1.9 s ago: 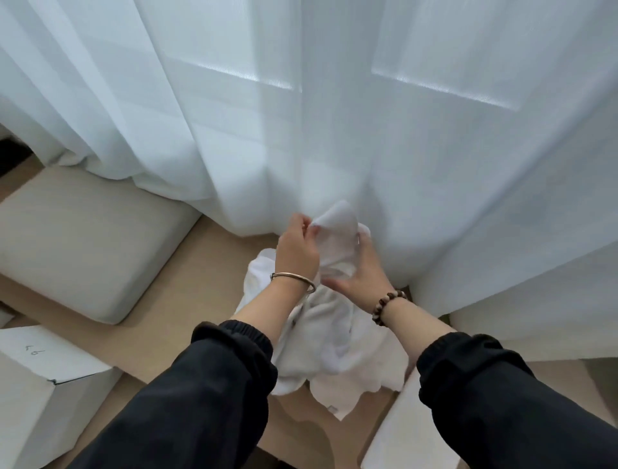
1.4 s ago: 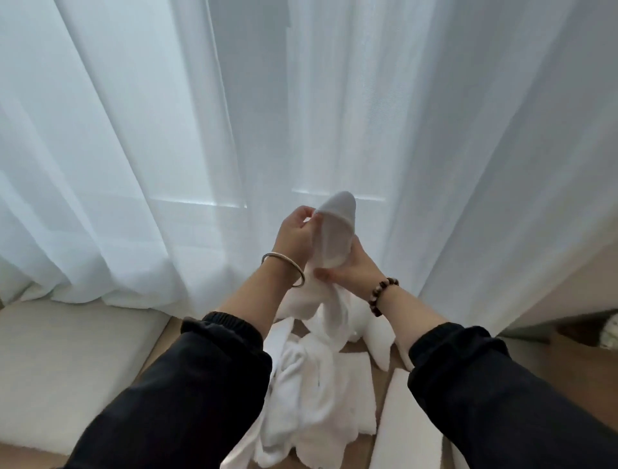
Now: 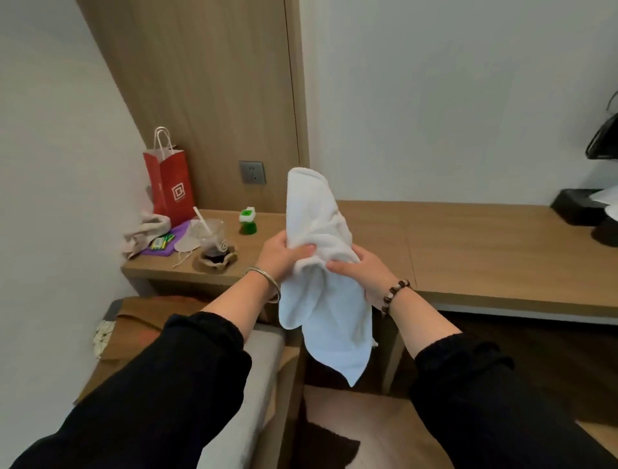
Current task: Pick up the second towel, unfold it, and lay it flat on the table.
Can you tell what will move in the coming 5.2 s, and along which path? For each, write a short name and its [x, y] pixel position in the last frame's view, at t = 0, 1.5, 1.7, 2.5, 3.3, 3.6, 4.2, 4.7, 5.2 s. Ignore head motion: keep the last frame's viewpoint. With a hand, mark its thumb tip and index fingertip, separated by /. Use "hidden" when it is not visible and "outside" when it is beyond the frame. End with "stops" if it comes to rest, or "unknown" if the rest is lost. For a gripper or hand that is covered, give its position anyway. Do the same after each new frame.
white towel: [323, 276] [419, 234] [413, 229] [415, 254] [403, 249] [404, 249] [418, 247] [424, 252] [429, 247]
left hand: [320, 251]/[309, 237] [403, 243]/[398, 224] [398, 232]/[393, 217] [384, 264]/[388, 250] [423, 266]/[413, 272] [412, 258]/[414, 255] [420, 258]/[414, 268] [418, 261]/[414, 271] [440, 263]/[426, 248]
right hand: [323, 266]/[327, 252] [431, 248]/[430, 229] [420, 239]/[421, 219] [449, 242]/[446, 243] [443, 230]/[433, 216] [444, 258]/[449, 256] [459, 252]/[463, 256] [487, 260]/[488, 248] [505, 260]/[506, 258]

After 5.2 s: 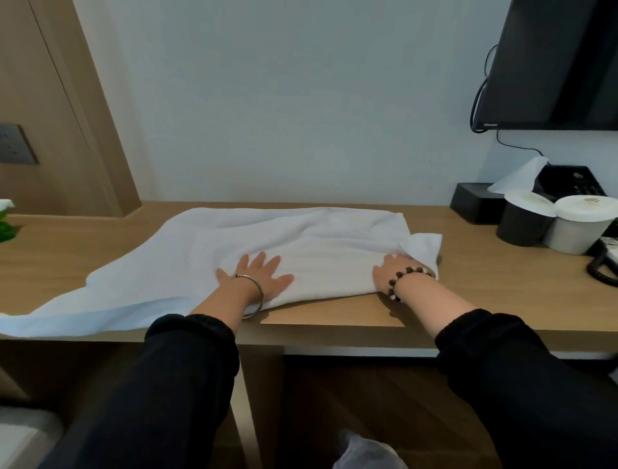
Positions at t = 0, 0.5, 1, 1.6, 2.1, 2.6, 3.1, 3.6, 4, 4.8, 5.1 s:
white towel: [275, 251] [271, 249] [265, 248] [257, 249] [263, 255] [276, 252] [278, 250] [286, 259] [286, 259] [285, 261] [290, 259]
left hand: [290, 276]/[277, 256] [272, 267]/[269, 246] [275, 271]/[275, 250] [288, 283]/[287, 289] [285, 279]/[281, 264] [287, 278]/[289, 258] [290, 279]/[290, 257] [282, 244]/[273, 243] [298, 255]/[291, 236] stops
right hand: [383, 266]/[389, 265] [370, 238]/[371, 242] [330, 246]/[337, 234] [319, 268]/[321, 252] [321, 272]/[326, 255] [405, 270]/[423, 259] [340, 258]/[348, 243] [385, 245]/[391, 244] [333, 234]/[333, 224] [372, 214]/[384, 220] [386, 217]/[395, 211]

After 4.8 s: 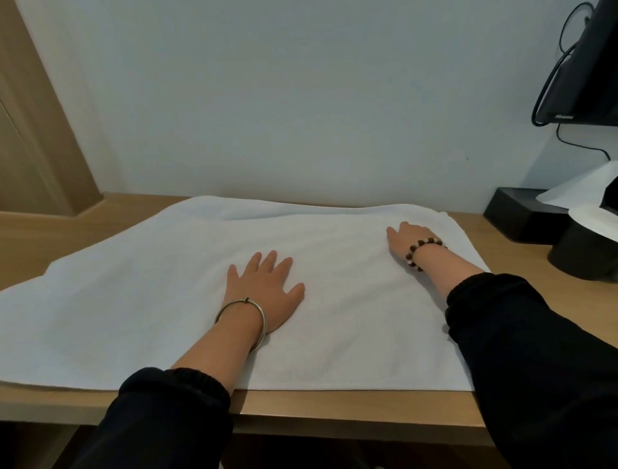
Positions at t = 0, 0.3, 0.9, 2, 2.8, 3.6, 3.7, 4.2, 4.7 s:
white towel: [280, 282] [287, 280] [289, 286] [281, 280] [283, 277] [279, 284] [283, 283] [265, 278] [234, 284]
left hand: [299, 280]/[290, 252] [298, 280]/[289, 252] [293, 280]/[280, 255] [129, 231]/[141, 231] [140, 225]/[139, 230] [205, 233]/[202, 218] [208, 230]/[208, 215] [157, 289]/[157, 267] outside
right hand: [393, 225]/[406, 231] [409, 229]/[418, 220] [327, 258]/[332, 240] [232, 246]/[237, 229] [232, 247]/[246, 232] [232, 248]/[241, 228] [232, 248]/[241, 228] [219, 258]/[228, 236] [151, 300]/[167, 265]

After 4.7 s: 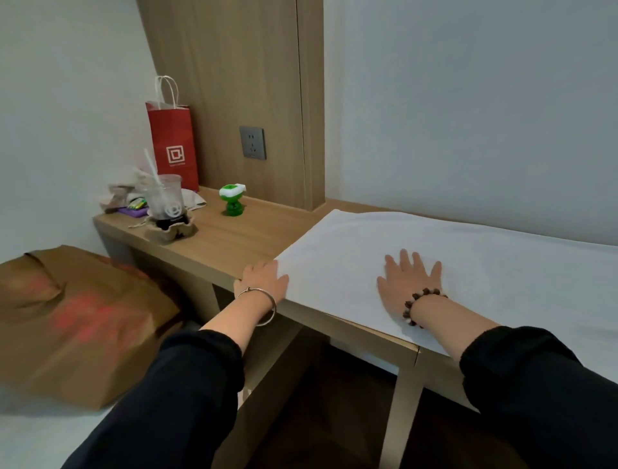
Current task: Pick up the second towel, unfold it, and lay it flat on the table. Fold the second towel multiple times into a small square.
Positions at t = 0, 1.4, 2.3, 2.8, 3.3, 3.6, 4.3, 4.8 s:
white towel: [444, 280] [585, 346] [500, 370] [504, 367] [507, 371] [502, 368] [525, 368] [519, 359]
left hand: [282, 273]/[276, 263] [417, 289]/[409, 299] [462, 298]/[457, 275] [463, 297]/[452, 273] [465, 300]/[455, 276] [465, 301]/[457, 278] [391, 307]/[391, 279] [394, 312]/[387, 276]
right hand: [381, 275]/[388, 254] [481, 305]/[517, 335] [526, 301]/[517, 303] [598, 327]/[601, 326] [563, 314]/[578, 313] [509, 311]/[519, 291] [441, 320]/[427, 290] [442, 239]/[448, 258]

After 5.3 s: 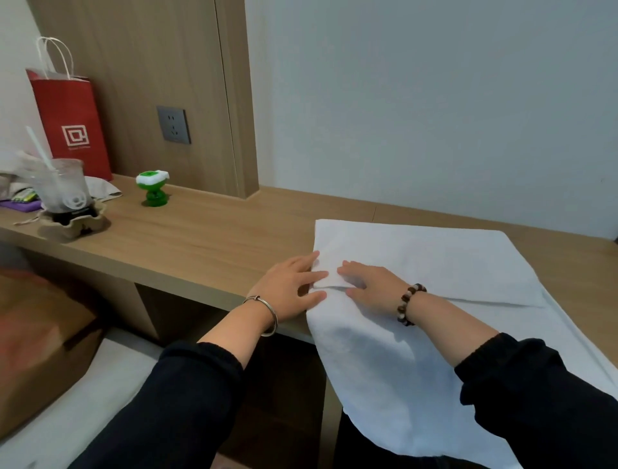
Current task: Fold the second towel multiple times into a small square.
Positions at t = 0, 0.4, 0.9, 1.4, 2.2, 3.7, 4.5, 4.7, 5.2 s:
white towel: [425, 319] [436, 329] [430, 330] [425, 326] [399, 289] [413, 282] [432, 310] [427, 299] [411, 254]
left hand: [324, 291]/[328, 262] [334, 261]/[326, 270] [391, 284]/[379, 259] [386, 278]/[377, 254] [371, 227]/[365, 214] [349, 205]/[359, 203] [341, 307]/[355, 293] [352, 300]/[355, 280] [353, 254]/[357, 243]
right hand: [344, 285]/[337, 264] [396, 286]/[388, 272] [508, 282]/[508, 270] [465, 281]/[468, 263] [417, 230]/[416, 220] [472, 230]/[463, 231] [527, 343]/[501, 325] [512, 329]/[489, 306] [493, 278]/[467, 252]

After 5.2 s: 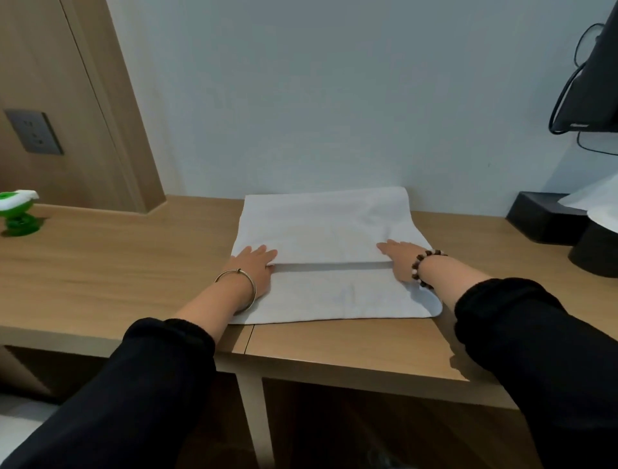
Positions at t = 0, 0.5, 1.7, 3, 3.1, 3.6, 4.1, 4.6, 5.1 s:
white towel: [328, 255] [333, 259] [344, 268] [346, 275] [347, 276] [330, 272] [327, 273] [324, 272] [317, 274]
left hand: [267, 263]/[274, 250] [248, 263]/[265, 245] [267, 305]/[269, 287] [241, 332]/[254, 328] [238, 331]/[250, 330] [320, 304]/[319, 281] [317, 304]/[314, 277] [308, 300]/[309, 275] [290, 276]/[301, 265]
right hand: [405, 270]/[381, 246] [420, 290]/[397, 270] [380, 288]/[360, 277] [397, 331]/[381, 324] [393, 334]/[378, 328] [360, 333]/[336, 311] [457, 335]/[445, 339] [460, 325]/[445, 337] [413, 307]/[390, 312]

